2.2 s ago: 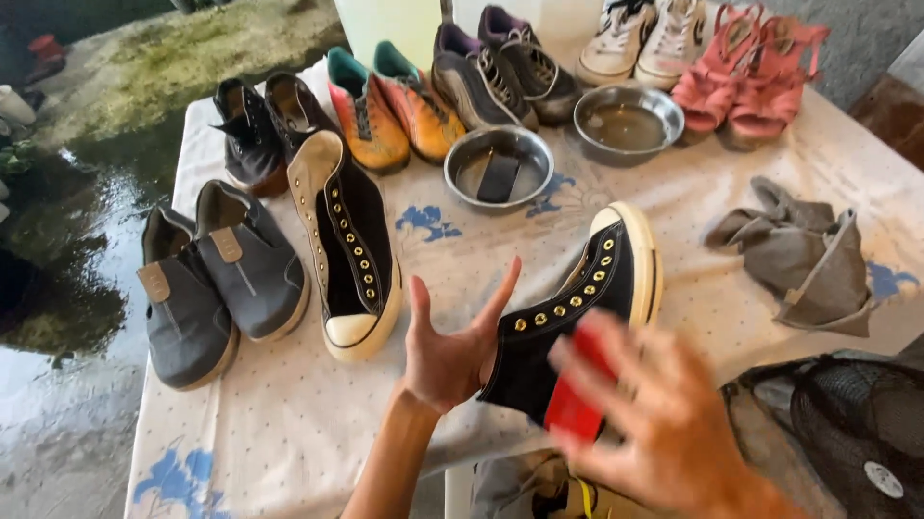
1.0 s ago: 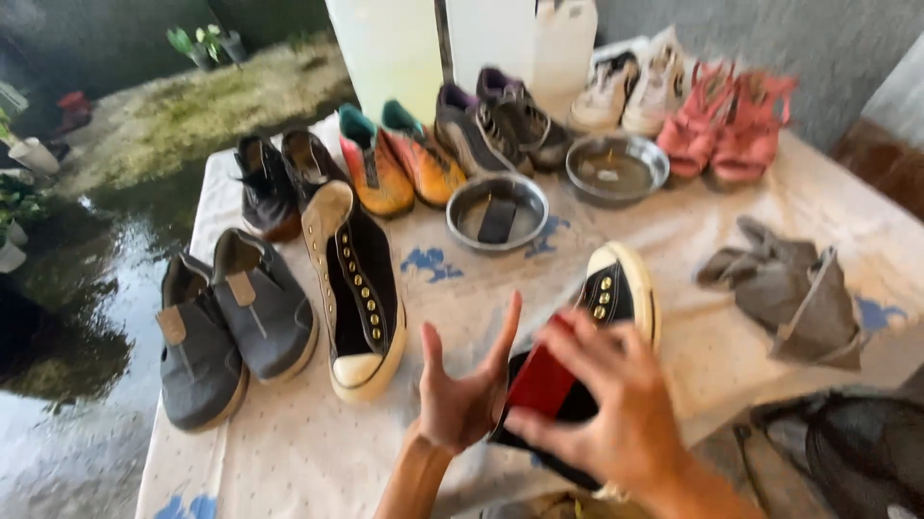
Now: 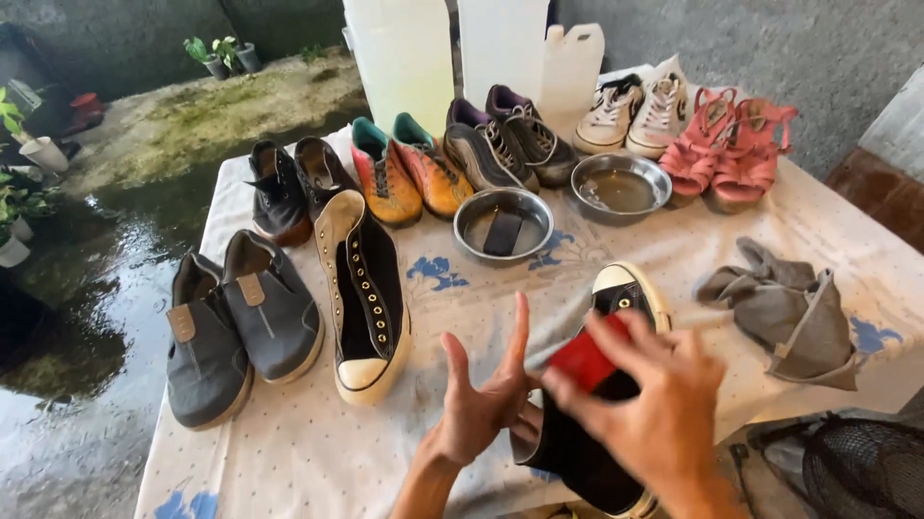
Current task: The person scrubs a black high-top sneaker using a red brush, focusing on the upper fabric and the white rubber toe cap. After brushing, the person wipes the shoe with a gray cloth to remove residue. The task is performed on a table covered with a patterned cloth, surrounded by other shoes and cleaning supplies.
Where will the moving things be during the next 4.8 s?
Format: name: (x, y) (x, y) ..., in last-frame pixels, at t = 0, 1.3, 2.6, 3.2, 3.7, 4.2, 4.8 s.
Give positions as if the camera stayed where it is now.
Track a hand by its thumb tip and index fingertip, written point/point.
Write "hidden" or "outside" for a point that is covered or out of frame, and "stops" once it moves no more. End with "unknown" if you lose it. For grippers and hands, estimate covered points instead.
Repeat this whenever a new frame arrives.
black high-top sneaker: (595, 386) (569, 361) (601, 352) (599, 368) (604, 343) (588, 352) (578, 364)
red brush with black bristles: (589, 355) (556, 429) (530, 435) (559, 382) (548, 402) (545, 395) (549, 393)
left hand: (439, 340)/(531, 298) (419, 360)/(510, 329) (435, 343)/(545, 316) (432, 337)/(544, 314) (429, 335)/(542, 307) (449, 331)/(533, 284) (454, 345)/(530, 288)
right hand: (544, 382)/(586, 320) (539, 480)/(527, 386) (498, 467)/(523, 382) (517, 431)/(568, 330) (519, 435)/(556, 339) (534, 457)/(554, 304) (540, 466)/(550, 304)

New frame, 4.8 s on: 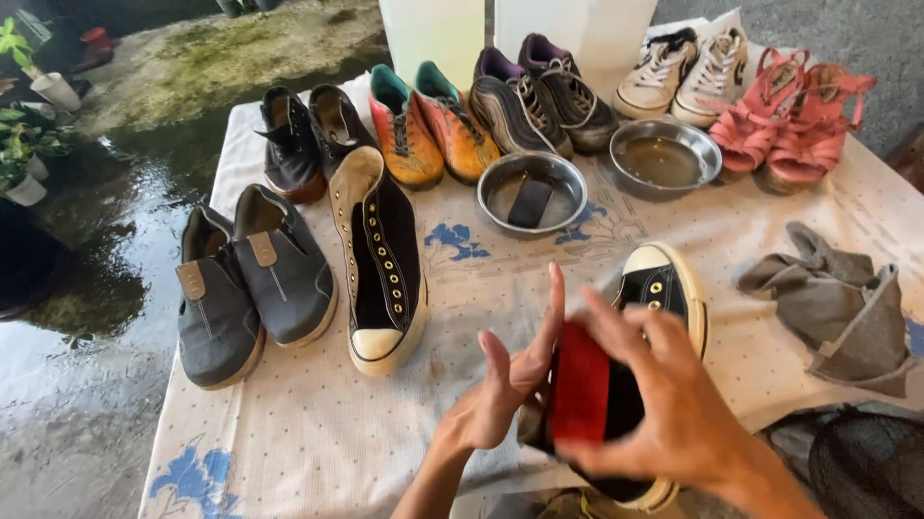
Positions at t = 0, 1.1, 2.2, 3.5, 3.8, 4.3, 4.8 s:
black high-top sneaker: (628, 368) (631, 375) (614, 378) (602, 377) (617, 375) stops
red brush with black bristles: (580, 386) (589, 390) (775, 308) (720, 299) (733, 329) (755, 332) (755, 332)
gray cloth: (832, 307) (832, 307) (832, 307) (832, 307) (832, 307) (830, 287) (824, 354)
left hand: (490, 339)/(572, 274) (475, 349)/(559, 290) (457, 346)/(517, 291) (482, 358)/(540, 313) (508, 360)/(554, 310) (496, 345)/(548, 304) (512, 350)/(557, 304)
right hand: (564, 459)/(591, 291) (551, 435)/(629, 312) (852, 333)/(762, 263) (713, 328)/(745, 283) (715, 373)/(770, 314) (812, 334)/(859, 290) (857, 380)/(908, 323)

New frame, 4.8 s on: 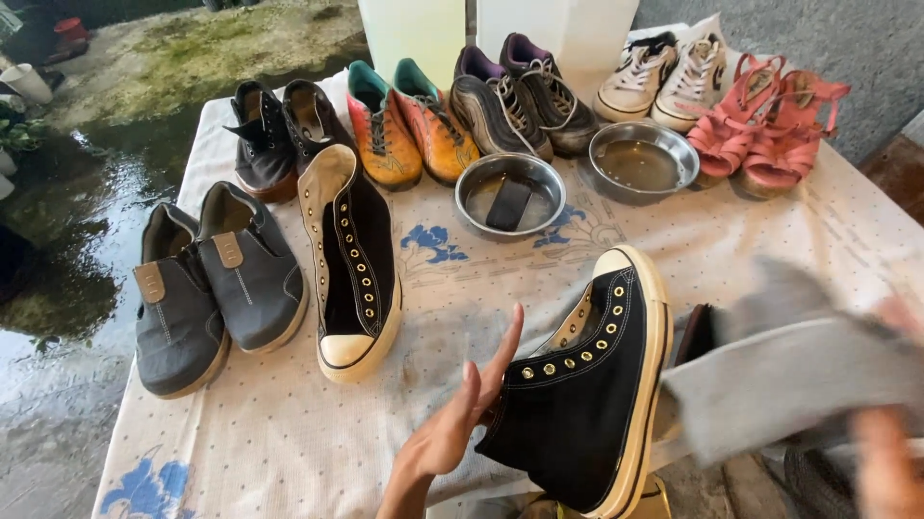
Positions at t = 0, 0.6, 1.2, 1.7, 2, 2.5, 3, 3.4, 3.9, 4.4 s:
black high-top sneaker: (585, 392) (591, 404) (638, 400) (637, 404) (662, 354) (617, 367) (583, 377) (564, 373) (557, 357) (562, 350)
gray cloth: (787, 368) (629, 362) (716, 385) (769, 412) hidden (919, 449) (720, 423) (770, 397) (738, 437) (744, 380)
left hand: (469, 363)/(523, 313) (431, 332)/(537, 307) (529, 335)/(604, 305) (523, 334)/(623, 288) (477, 344)/(597, 275) unknown
right hand: (821, 394)/(871, 337) (625, 419)/(613, 342) (655, 393)/(665, 366) (655, 421)/(660, 365) (651, 479)/(612, 395) (447, 394)/(498, 348) (728, 442)/(737, 452) (668, 425)/(688, 359) (595, 439)/(591, 399) (600, 380)/(595, 331)

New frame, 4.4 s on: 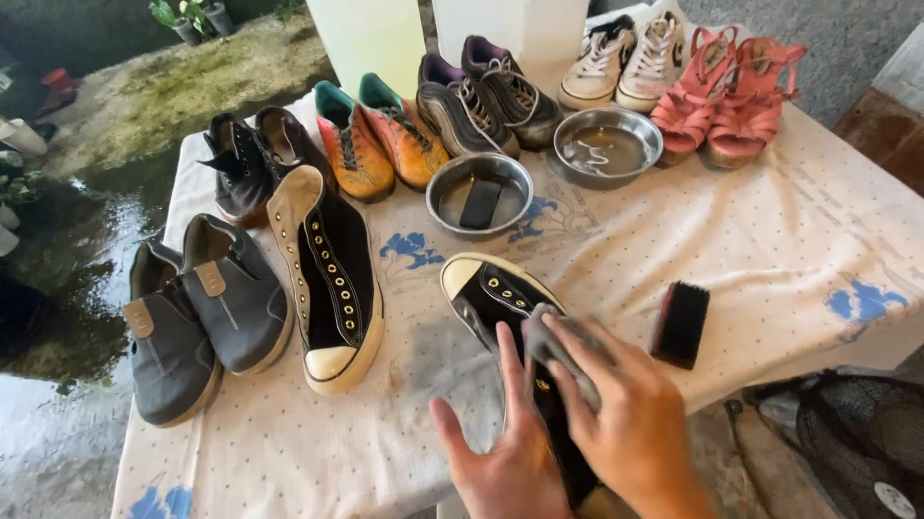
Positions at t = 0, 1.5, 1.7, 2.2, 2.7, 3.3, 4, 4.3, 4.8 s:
black high-top sneaker: (523, 339) (528, 338) (549, 369) (523, 334) (536, 364) (569, 372) (564, 353) (559, 350) (575, 363)
gray cloth: (560, 349) (553, 392) (595, 308) (553, 384) (589, 383) (684, 369) (625, 418) (644, 379) (633, 380)
left hand: (429, 399)/(511, 320) (423, 396)/(510, 319) (426, 397)/(519, 316) (435, 386)/(505, 317) (423, 400)/(517, 310) (433, 387)/(516, 313) (504, 306)/(575, 274) (633, 507)/(584, 358) (574, 308)/(539, 214)
right hand: (553, 363)/(544, 317) (581, 464)/(520, 437) (576, 341)/(570, 291) (506, 441)/(486, 419) (581, 409)/(571, 366) (689, 384)/(688, 346) (661, 414)/(666, 391) (693, 364)/(667, 341) (687, 376)/(658, 333)

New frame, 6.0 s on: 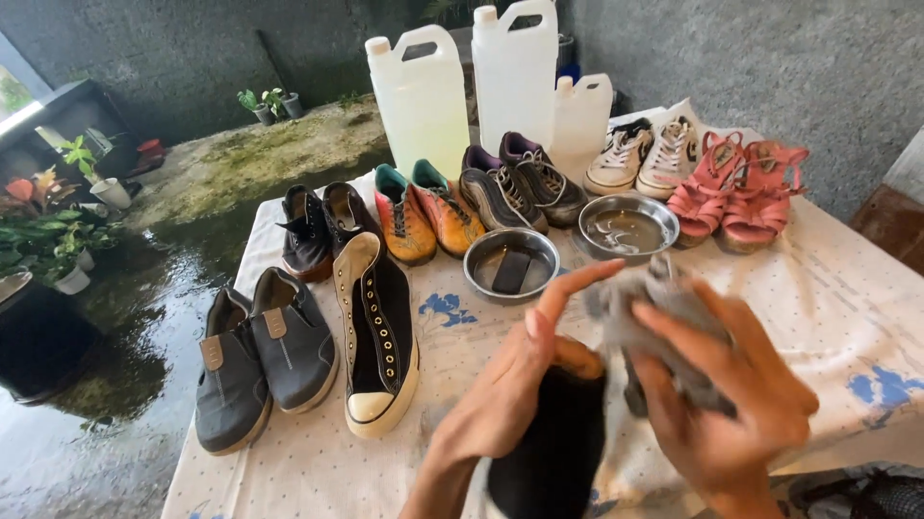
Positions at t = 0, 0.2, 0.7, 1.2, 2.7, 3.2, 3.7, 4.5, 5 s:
black high-top sneaker: (552, 432) (528, 458) (532, 446) (560, 454) (547, 477) (497, 443) (463, 461) (493, 462) (498, 468)
gray cloth: (657, 332) (637, 419) (611, 431) (653, 415) (615, 425) (713, 407) (556, 433) (558, 417) (560, 434)
left hand: (549, 320)/(618, 273) (602, 336)/(611, 270) (483, 280)/(639, 274) (489, 347)/(631, 277) (514, 381)/(602, 286) (396, 311)/(501, 306) (395, 314)/(498, 309) (416, 320)/(542, 325) (403, 325)/(551, 329)
right hand: (637, 338)/(646, 311) (619, 434)/(609, 420) (586, 453)/(549, 439) (603, 405)/(603, 396) (550, 415)/(586, 427) (791, 439)/(757, 364) (533, 468)/(591, 408) (524, 423)/(560, 412) (541, 435)/(528, 422)

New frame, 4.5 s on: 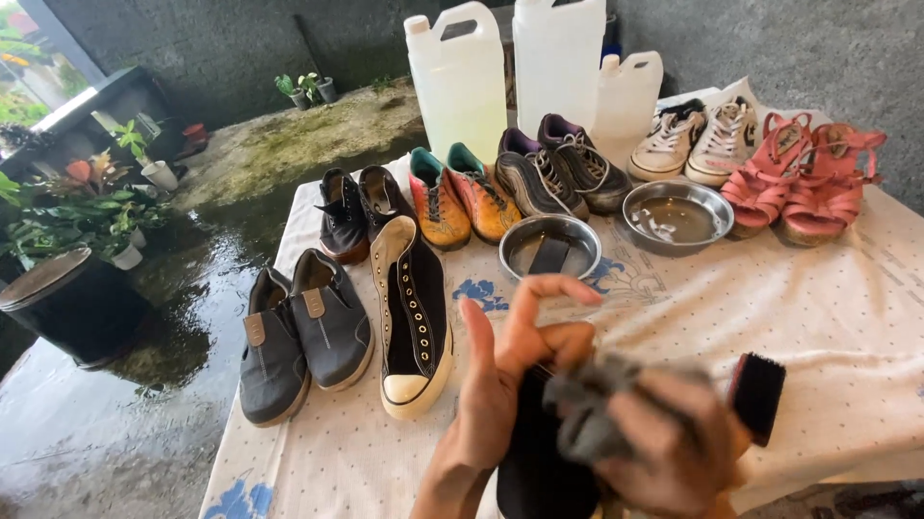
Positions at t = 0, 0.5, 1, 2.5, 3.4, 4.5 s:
black high-top sneaker: (541, 454) (548, 461) (533, 445) (595, 336) (599, 364) (608, 368)
gray cloth: (606, 411) (609, 429) (645, 424) (678, 349) (625, 414) (599, 403)
left hand: (463, 304)/(594, 314) (451, 309)/(605, 319) (448, 359)/(565, 325) (555, 302)/(565, 295) (534, 321)/(532, 335) (534, 327)/(539, 338)
right hand: (569, 415)/(608, 406) (588, 429)/(574, 414) (605, 438)/(598, 365) (621, 305)/(635, 310) (611, 465)/(634, 433) (558, 403)/(548, 381)

